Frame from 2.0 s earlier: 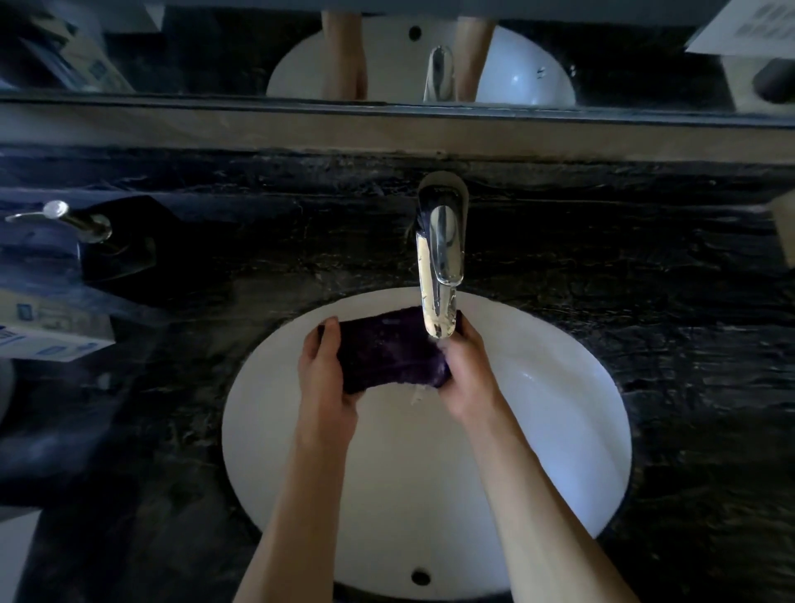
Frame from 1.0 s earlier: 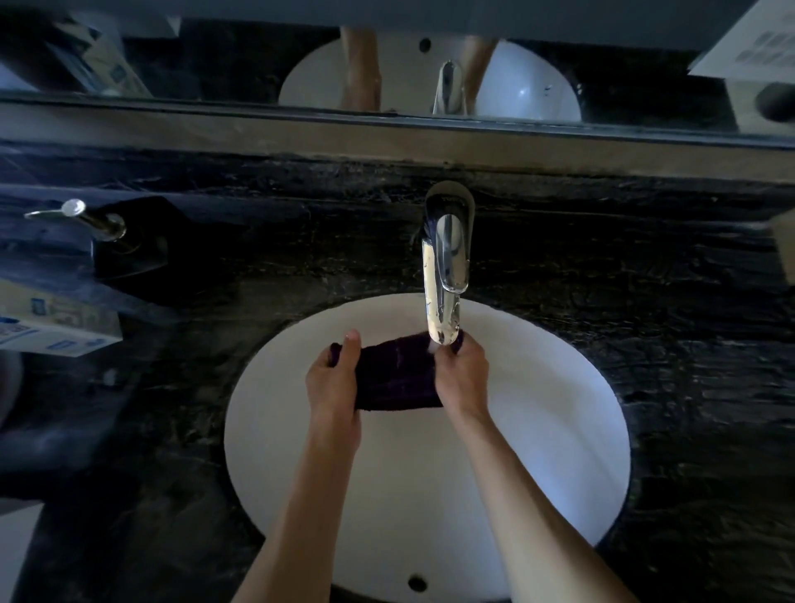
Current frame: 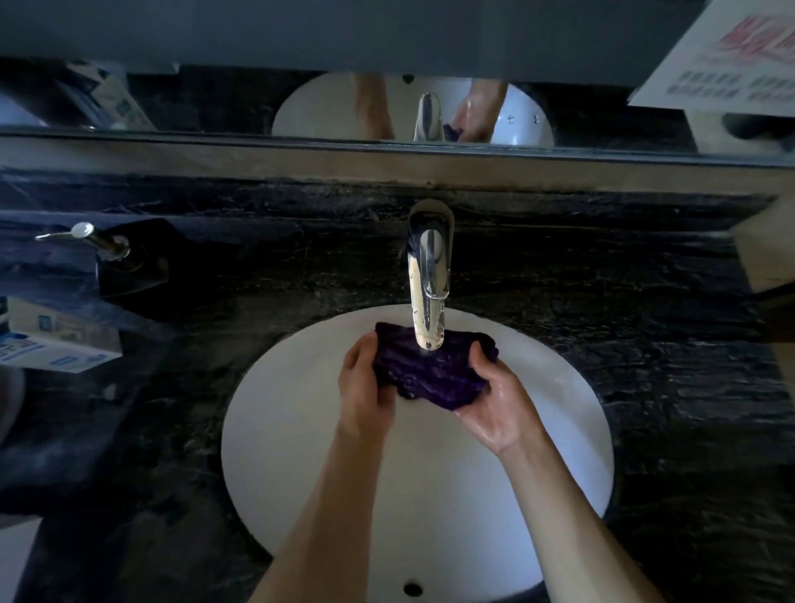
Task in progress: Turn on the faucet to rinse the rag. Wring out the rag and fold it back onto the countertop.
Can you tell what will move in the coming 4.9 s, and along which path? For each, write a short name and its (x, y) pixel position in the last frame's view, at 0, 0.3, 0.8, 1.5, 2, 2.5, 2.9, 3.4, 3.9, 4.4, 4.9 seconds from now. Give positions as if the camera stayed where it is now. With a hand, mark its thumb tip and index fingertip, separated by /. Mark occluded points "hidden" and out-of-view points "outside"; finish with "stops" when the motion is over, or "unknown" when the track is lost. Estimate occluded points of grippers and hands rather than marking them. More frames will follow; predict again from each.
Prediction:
purple rag: (432, 368) (426, 371) (437, 375) (398, 372) (376, 377) (388, 397) (401, 405) (435, 435) (446, 451) (458, 443) (446, 439)
left hand: (374, 332)/(389, 335) (369, 357)/(436, 340) (420, 348)/(438, 344) (378, 350)/(416, 347) (354, 357)/(386, 352) (376, 380)/(399, 372) (415, 410)/(414, 387) (409, 419)/(396, 371) (423, 410)/(488, 444) (509, 498)/(507, 449) (475, 468)/(470, 466)
right hand: (468, 343)/(437, 338) (459, 345)/(429, 342) (477, 374)/(462, 358) (433, 272)/(421, 296) (430, 299)/(416, 318) (451, 390)/(405, 387) (458, 396)/(419, 391) (444, 412)/(429, 404) (438, 404)/(425, 410) (423, 401)/(455, 434) (432, 404)/(448, 418)

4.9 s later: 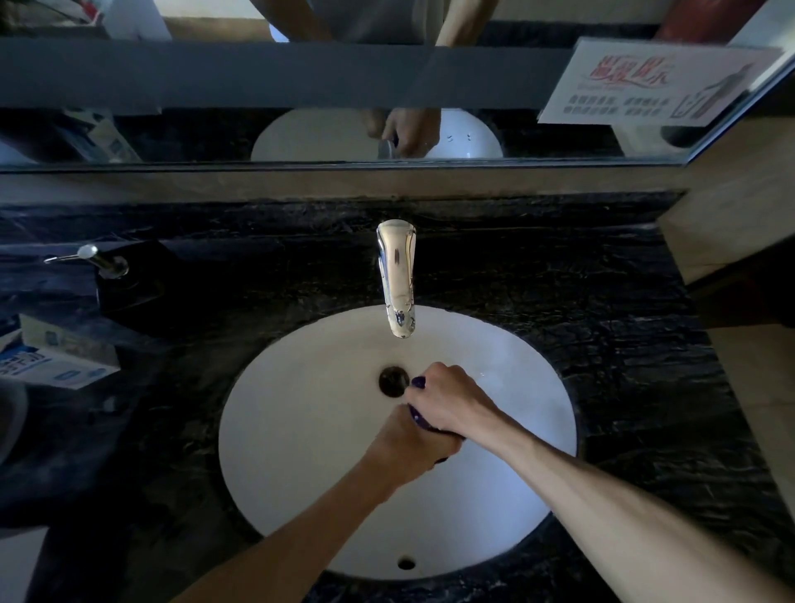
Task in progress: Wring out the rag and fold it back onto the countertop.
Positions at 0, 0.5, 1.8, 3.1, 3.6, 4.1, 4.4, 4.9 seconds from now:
purple rag: (425, 418) (423, 413) hidden (403, 455) (377, 524) (535, 535) (699, 522) (762, 467)
left hand: (452, 441)/(447, 438) (444, 426)/(472, 424) (438, 457)/(440, 455) (385, 458)/(375, 442) (360, 446)/(356, 445) (484, 482)/(491, 497) (694, 496)/(666, 492) (751, 480)/(752, 508)
right hand: (410, 388)/(426, 400) (424, 376)/(381, 368) (417, 412)/(419, 416) (431, 440)/(446, 427) (416, 477)/(404, 469) (546, 489)/(562, 532) (697, 489)/(702, 517) (766, 511)/(754, 474)

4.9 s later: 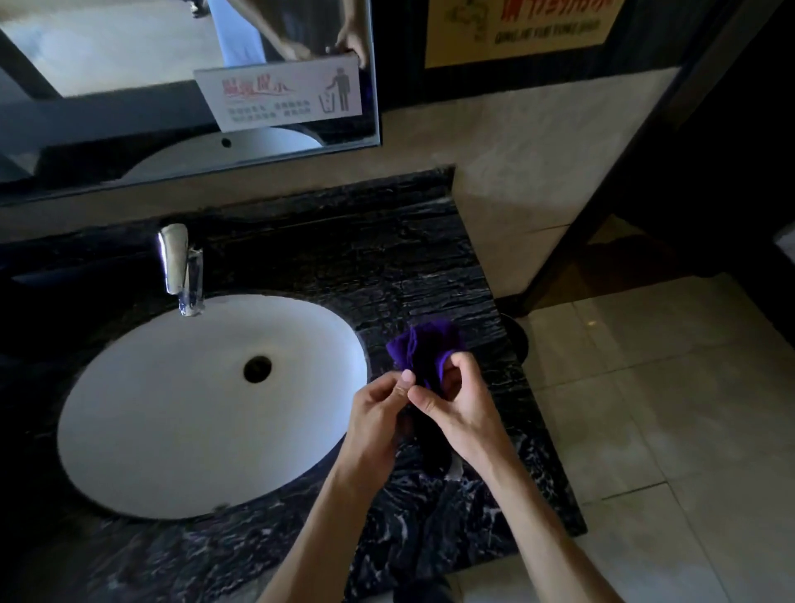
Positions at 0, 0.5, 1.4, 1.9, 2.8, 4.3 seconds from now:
purple rag: (425, 361) (425, 404) (442, 406) (450, 414) (441, 394) (401, 283)
left hand: (416, 372)/(423, 395) (389, 383)/(409, 384) (387, 409)/(375, 405) (383, 411)/(377, 411) (382, 359)/(379, 359) (403, 304)/(382, 271)
right hand: (405, 388)/(435, 370) (452, 375)/(454, 372) (465, 356)/(471, 337) (483, 379)/(503, 374) (471, 345)/(483, 338) (411, 283)/(420, 257)

